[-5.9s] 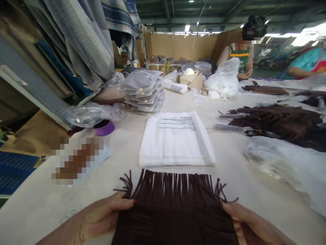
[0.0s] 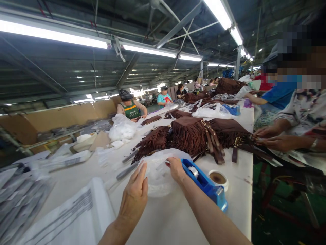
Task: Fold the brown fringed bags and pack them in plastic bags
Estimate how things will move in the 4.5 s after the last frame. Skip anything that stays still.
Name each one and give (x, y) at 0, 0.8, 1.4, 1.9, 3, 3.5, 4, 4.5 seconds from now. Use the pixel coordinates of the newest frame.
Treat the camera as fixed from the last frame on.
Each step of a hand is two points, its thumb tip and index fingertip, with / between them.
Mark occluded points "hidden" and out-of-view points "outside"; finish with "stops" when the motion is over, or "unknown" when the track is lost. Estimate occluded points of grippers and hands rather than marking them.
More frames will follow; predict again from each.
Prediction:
left hand: (144, 179)/(146, 162) outside unknown
right hand: (164, 153)/(163, 154) outside/(156, 244) unknown

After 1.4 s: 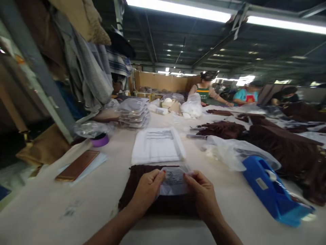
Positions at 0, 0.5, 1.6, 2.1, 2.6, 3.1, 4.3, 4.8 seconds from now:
small clear printed plastic bag: (174, 181) (157, 171) (164, 182) (163, 180) (156, 181) (156, 182) hidden (167, 182)
plastic-wrapped strap: hidden (105, 236) (105, 236) (105, 236) (105, 236) (76, 233) hidden hidden
left hand: (167, 173)/(162, 185) (150, 172)/(151, 161) (155, 185)/(163, 180) (155, 183)/(161, 178) unknown
right hand: (186, 175)/(188, 179) (173, 162)/(177, 167) (179, 176)/(180, 172) (164, 187)/(166, 175) (164, 186)/(166, 175) (163, 187)/(166, 175) (213, 189)/(214, 175) (324, 224)/(295, 202)

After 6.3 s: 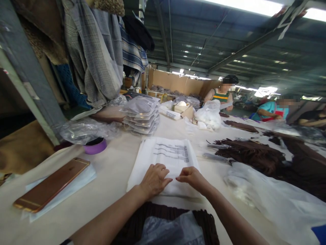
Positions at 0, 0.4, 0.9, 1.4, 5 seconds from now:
brown fringed bag: (166, 228) (166, 228) (166, 228) (166, 228) outside
plastic-wrapped strap: (166, 233) (166, 233) (166, 233) (166, 233) outside
large translucent plastic bag: (166, 163) (168, 165) (167, 167) (168, 171) outside
left hand: (170, 181)/(167, 175) (155, 169)/(159, 173) (128, 166)/(130, 169) (130, 155)/(130, 157) outside
right hand: (178, 179)/(182, 181) (183, 173)/(181, 176) (209, 187)/(203, 184) (208, 175)/(213, 178) unknown

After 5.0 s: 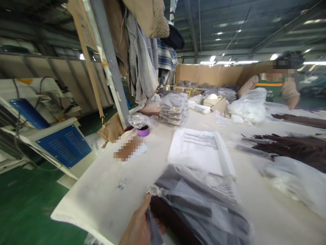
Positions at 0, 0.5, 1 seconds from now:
brown fringed bag: (194, 211) (187, 210) (186, 199)
plastic-wrapped strap: (171, 204) (167, 201) (160, 200)
large translucent plastic bag: (206, 204) (203, 203) (198, 196)
left hand: (153, 196)/(157, 199) (157, 198)/(162, 207) (165, 211)/(162, 202)

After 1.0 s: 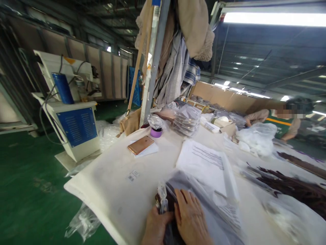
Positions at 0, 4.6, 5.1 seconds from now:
brown fringed bag: (191, 208) (221, 213) (224, 212)
large translucent plastic bag: (206, 208) (230, 227) (231, 221)
right hand: (180, 203)/(176, 191) (203, 215)/(197, 202) (206, 208)/(196, 194)

